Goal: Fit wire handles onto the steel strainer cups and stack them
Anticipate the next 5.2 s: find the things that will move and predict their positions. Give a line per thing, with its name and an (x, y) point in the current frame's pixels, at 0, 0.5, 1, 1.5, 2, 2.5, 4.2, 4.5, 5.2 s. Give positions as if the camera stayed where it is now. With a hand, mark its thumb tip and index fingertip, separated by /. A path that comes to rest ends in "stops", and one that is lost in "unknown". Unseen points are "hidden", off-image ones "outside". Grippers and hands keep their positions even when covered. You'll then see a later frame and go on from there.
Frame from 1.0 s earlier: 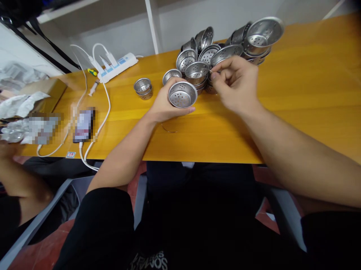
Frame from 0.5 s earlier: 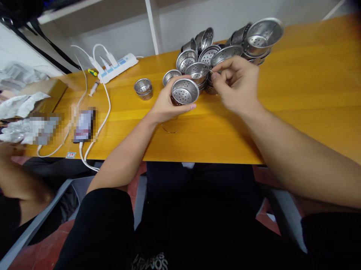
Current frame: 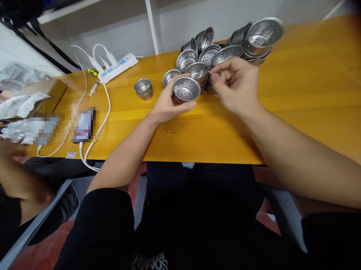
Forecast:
perforated steel strainer cup: (186, 90) (187, 93) (191, 95) (188, 93) (189, 96) (189, 96) (168, 69) (181, 67) (198, 64)
thin curved wire handle: (209, 73) (200, 85) (199, 86) (198, 88) (193, 95) (193, 96) hidden hidden hidden
left hand: (188, 108)/(187, 75) (198, 104)/(190, 82) (202, 112)/(190, 81) (196, 100)/(191, 85) (197, 109)/(192, 86) (199, 107)/(193, 84) (180, 78)/(158, 54) unknown
right hand: (202, 78)/(210, 78) (190, 89)/(201, 89) (188, 88)/(200, 90) (195, 89)/(193, 91) (192, 103)/(200, 97) (193, 105)/(199, 98) (209, 69)/(211, 62) (210, 71)/(210, 71) (207, 74)/(210, 71)

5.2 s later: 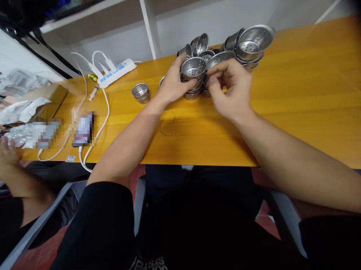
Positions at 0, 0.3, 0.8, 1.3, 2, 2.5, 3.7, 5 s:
perforated steel strainer cup: (140, 91) (140, 91) (141, 91) (142, 90) (142, 90) (141, 90) (155, 90) (156, 92)
thin curved wire handle: (173, 114) (173, 114) (173, 114) (173, 114) (173, 114) (183, 114) (198, 116) (200, 117)
left hand: (193, 83)/(192, 54) (158, 80)/(151, 56) (152, 96)/(140, 87) (150, 95)/(138, 88) (149, 97)/(136, 88) (149, 95)/(137, 88) (170, 99)/(156, 84) (178, 98)/(159, 86)
right hand: (201, 79)/(205, 76) (201, 80)/(203, 77) (198, 85)/(198, 85) (194, 85)/(197, 87) (180, 116)/(174, 111) (185, 123)/(186, 126) (206, 129)/(207, 128) (208, 128)/(210, 126)

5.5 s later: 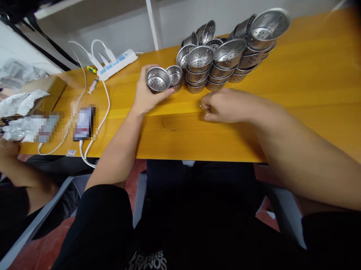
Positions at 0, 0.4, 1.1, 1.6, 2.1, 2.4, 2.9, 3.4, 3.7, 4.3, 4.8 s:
perforated steel strainer cup: (158, 79) (166, 81) (179, 84) (189, 82) (190, 82) (189, 88) (190, 84) (191, 89) stops
thin curved wire handle: (201, 106) (195, 93) (205, 74) (210, 67) (207, 70) (207, 70) (204, 74) (201, 78) (204, 74) stops
right hand: (206, 115)/(210, 113) (195, 96)/(194, 97) (196, 76)/(203, 80) (206, 65)/(202, 71) (197, 73)/(203, 75) (197, 72)/(204, 76) (195, 77)/(201, 81) (191, 81)/(198, 84) (196, 76)/(200, 81) (200, 78)/(200, 79) (204, 78)/(199, 79)

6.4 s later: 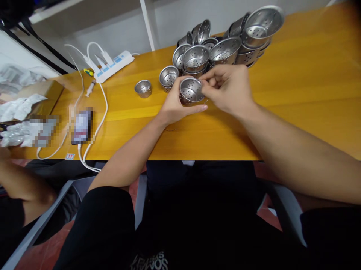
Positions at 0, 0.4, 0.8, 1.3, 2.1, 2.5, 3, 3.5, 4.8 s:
perforated steel strainer cup: (192, 91) (193, 92) (191, 90) (190, 90) (187, 86) (187, 86) (185, 84) (234, 21) (226, 39)
thin curved wire handle: (200, 81) (200, 82) (197, 87) (192, 92) (195, 81) hidden hidden hidden hidden
left hand: (203, 108)/(192, 77) (201, 107)/(195, 81) (197, 101)/(194, 78) (195, 100)/(191, 80) (194, 95)/(188, 74) (193, 96)/(185, 73) (192, 95)/(183, 67) (191, 86)/(181, 61) (150, 95)/(135, 79)
right hand: (189, 85)/(197, 86) (191, 79)/(194, 83) (194, 93)/(201, 90) (186, 99)/(198, 94) (190, 90)/(195, 80) (192, 97)/(187, 94) (190, 93)/(189, 84) (201, 73)/(203, 61) (224, 58)/(217, 54)

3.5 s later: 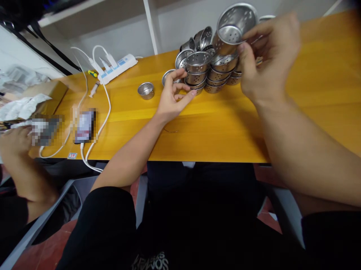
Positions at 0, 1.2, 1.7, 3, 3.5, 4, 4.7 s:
perforated steel strainer cup: (235, 29) (229, 45) stops
perforated steel strainer cup: (146, 91) (147, 89) (151, 77) (161, 76) (170, 80) (181, 83) (184, 87)
thin curved wire handle: (168, 131) (168, 131) (169, 128) (193, 111) (195, 88) (203, 71) (203, 73)
left hand: (193, 89)/(183, 64) (153, 97)/(138, 81) (162, 85)/(147, 66) (176, 82)/(160, 66) (188, 90)/(169, 69) (193, 95)/(181, 70) (196, 101)/(186, 75)
right hand: (204, 76)/(205, 64) (225, 62)/(219, 58) (176, 134)/(174, 134) (198, 119)/(199, 116) (190, 90)/(188, 90) (198, 76)/(199, 78) (198, 77)/(196, 77)

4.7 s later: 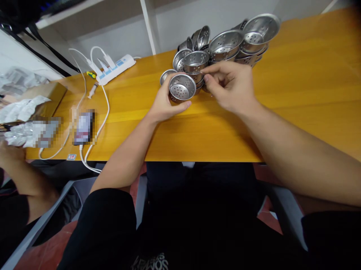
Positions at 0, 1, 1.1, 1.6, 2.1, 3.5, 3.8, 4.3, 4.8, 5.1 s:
perforated steel strainer cup: (182, 88) (187, 94) (187, 94) (190, 96) (188, 96) (189, 94) (189, 94) (184, 91) stops
thin curved wire handle: (200, 73) (195, 84) (195, 84) (195, 87) (193, 94) (194, 95) (192, 95) hidden hidden hidden
left hand: (195, 101)/(184, 75) (201, 107)/(188, 83) (200, 109)/(187, 84) (200, 111)/(189, 85) (194, 112)/(192, 87) (197, 106)/(193, 84) (195, 110)/(192, 84) (189, 104)/(184, 77) (189, 104)/(185, 77) (191, 106)/(187, 80)
right hand: (195, 77)/(194, 77) (184, 91)/(188, 82) (188, 84)/(189, 86) (185, 88)/(190, 89) (190, 103)/(197, 93) (190, 102)/(202, 92) (189, 102)/(199, 92) (189, 99)/(190, 95) (187, 103)/(189, 98) (185, 108)/(183, 103)

